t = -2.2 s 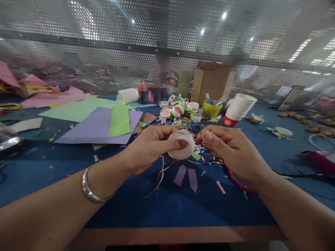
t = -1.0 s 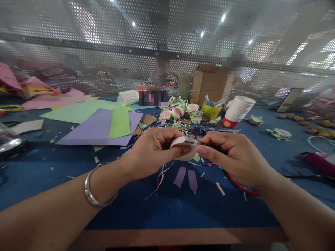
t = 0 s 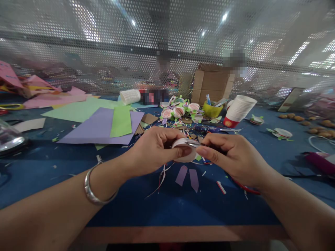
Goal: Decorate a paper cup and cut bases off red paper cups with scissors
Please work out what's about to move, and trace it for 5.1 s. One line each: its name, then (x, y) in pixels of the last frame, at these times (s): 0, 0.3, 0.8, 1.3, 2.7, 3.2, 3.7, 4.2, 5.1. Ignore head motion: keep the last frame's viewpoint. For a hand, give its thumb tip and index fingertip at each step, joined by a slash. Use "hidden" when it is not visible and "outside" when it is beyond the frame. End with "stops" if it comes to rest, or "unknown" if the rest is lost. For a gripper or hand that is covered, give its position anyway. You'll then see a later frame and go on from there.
white paper cup base: (184, 150) (183, 148) (176, 139) (174, 137) (181, 146) (187, 153) (186, 153) (185, 151) (183, 153)
metal tweezers: (199, 145) (201, 139) (199, 137) (199, 137) (201, 141) (203, 142) (202, 141) (201, 141) (201, 143)
left hand: (194, 152)/(190, 154) (193, 150)/(188, 151) (185, 140)/(181, 140) (182, 141)/(176, 142) (193, 147)/(188, 146) (198, 149)/(194, 153) (200, 149)/(196, 153) (200, 147)/(192, 152) (199, 150)/(192, 154)
right hand: (195, 148)/(207, 162) (198, 142)/(209, 156) (197, 141)/(206, 153) (198, 143)/(207, 155) (199, 145)/(207, 154) (201, 147)/(209, 158) (201, 146)/(207, 156) (199, 146)/(207, 156) (198, 148)/(211, 158)

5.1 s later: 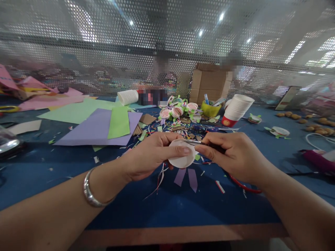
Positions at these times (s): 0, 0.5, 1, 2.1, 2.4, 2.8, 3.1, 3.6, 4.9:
white paper cup base: (182, 153) (181, 154) (180, 153) (179, 155) (184, 163) (185, 167) (181, 153) (178, 142) (177, 131)
metal tweezers: (199, 143) (199, 143) (197, 143) (206, 134) (202, 147) (201, 149) (214, 130) (205, 132) (202, 131)
left hand: (197, 150)/(190, 154) (198, 150)/(191, 154) (195, 151)/(191, 157) (194, 155)/(191, 161) (200, 163)/(193, 169) (201, 158)/(193, 162) (193, 143)/(187, 145) (187, 140)/(174, 133) (186, 147)/(181, 121)
right hand: (196, 148)/(209, 158) (197, 148)/(210, 158) (195, 147)/(206, 157) (200, 138)/(214, 151) (190, 156)/(192, 154) (194, 155)/(197, 161) (203, 136)/(206, 143) (195, 137)/(199, 142) (197, 136)/(202, 146)

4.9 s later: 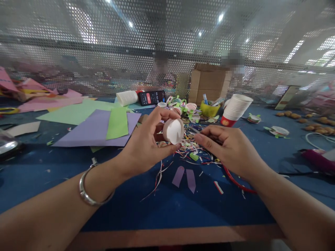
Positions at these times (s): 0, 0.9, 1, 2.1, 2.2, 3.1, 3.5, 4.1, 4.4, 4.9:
white paper cup base: (174, 131) (176, 135) (177, 135) (176, 136) (176, 137) (175, 137) (177, 142) (178, 141) (179, 138) (178, 136)
metal tweezers: (199, 132) (199, 136) (200, 135) (200, 136) (200, 135) (201, 135) (200, 137) (205, 136) (208, 133) (206, 132)
left hand: (183, 148)/(178, 121) (179, 146)/(185, 125) (180, 147)/(185, 124) (185, 153)/(182, 126) (184, 154)/(183, 127) (178, 152)/(182, 125) (177, 156)/(187, 132) (185, 162)/(185, 129) (186, 156)/(184, 126) (187, 153)/(179, 127)
right hand: (193, 136)/(200, 146) (193, 139)/(206, 153) (194, 139)/(207, 154) (195, 138)/(213, 153) (194, 138)/(212, 154) (196, 139)/(209, 152) (195, 141)/(212, 154) (200, 141)/(216, 155) (202, 138)/(217, 154) (200, 134)/(211, 151)

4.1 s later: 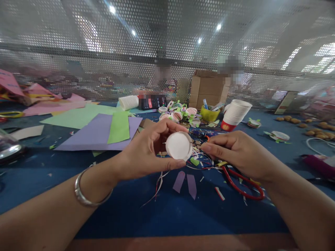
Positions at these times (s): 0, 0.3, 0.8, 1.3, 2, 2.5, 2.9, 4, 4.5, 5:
white paper cup base: (179, 146) (180, 143) (179, 141) (183, 150) (186, 156) (182, 160) stops
metal tweezers: (205, 142) (208, 139) (206, 137) (202, 142) (201, 144) (197, 147) (199, 147) (200, 140) (200, 142) (202, 148)
left hand: (186, 168)/(186, 135) (187, 161)/(185, 132) (188, 158)/(181, 132) (193, 167)/(184, 141) (195, 158)/(187, 145) (192, 159)/(188, 150) (194, 155)/(188, 148) (199, 156)/(188, 147) (203, 159)/(186, 149) (200, 157)/(188, 148)
right hand: (200, 146)/(217, 161) (202, 143)/(218, 159) (201, 140)/(212, 156) (191, 144)/(200, 155) (188, 151)/(195, 155) (185, 151)/(190, 156) (186, 151)/(190, 155) (189, 153)/(196, 153) (190, 152)/(196, 156) (188, 154)/(192, 158)

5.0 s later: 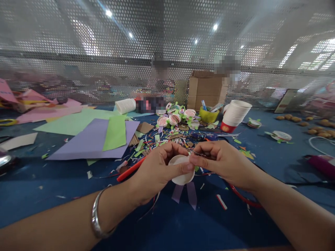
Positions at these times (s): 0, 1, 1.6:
white paper cup base: (181, 169) (182, 163) (182, 160)
left hand: (200, 166)/(187, 155) (147, 117)/(144, 108) (156, 120)/(157, 116)

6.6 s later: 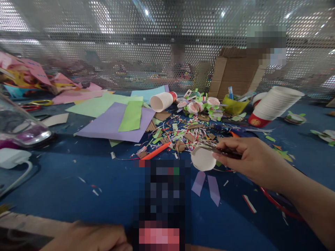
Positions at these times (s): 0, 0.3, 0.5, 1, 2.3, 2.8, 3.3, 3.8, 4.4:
white paper cup base: (204, 158) (203, 158) (203, 157) (203, 157) (204, 156) (204, 154) (204, 152) (203, 150) (195, 148)
metal tweezers: (221, 151) (220, 150) (220, 150) (220, 150) (220, 150) (222, 148) (226, 146) (227, 144) (222, 140)
right hand: (212, 155)/(218, 161) (212, 157)/(218, 162) (211, 154)/(218, 161) (211, 154)/(216, 161) (209, 156)/(214, 160) (211, 152)/(218, 158) (211, 149)/(216, 156) (213, 148)/(218, 155) (210, 145)/(212, 152)

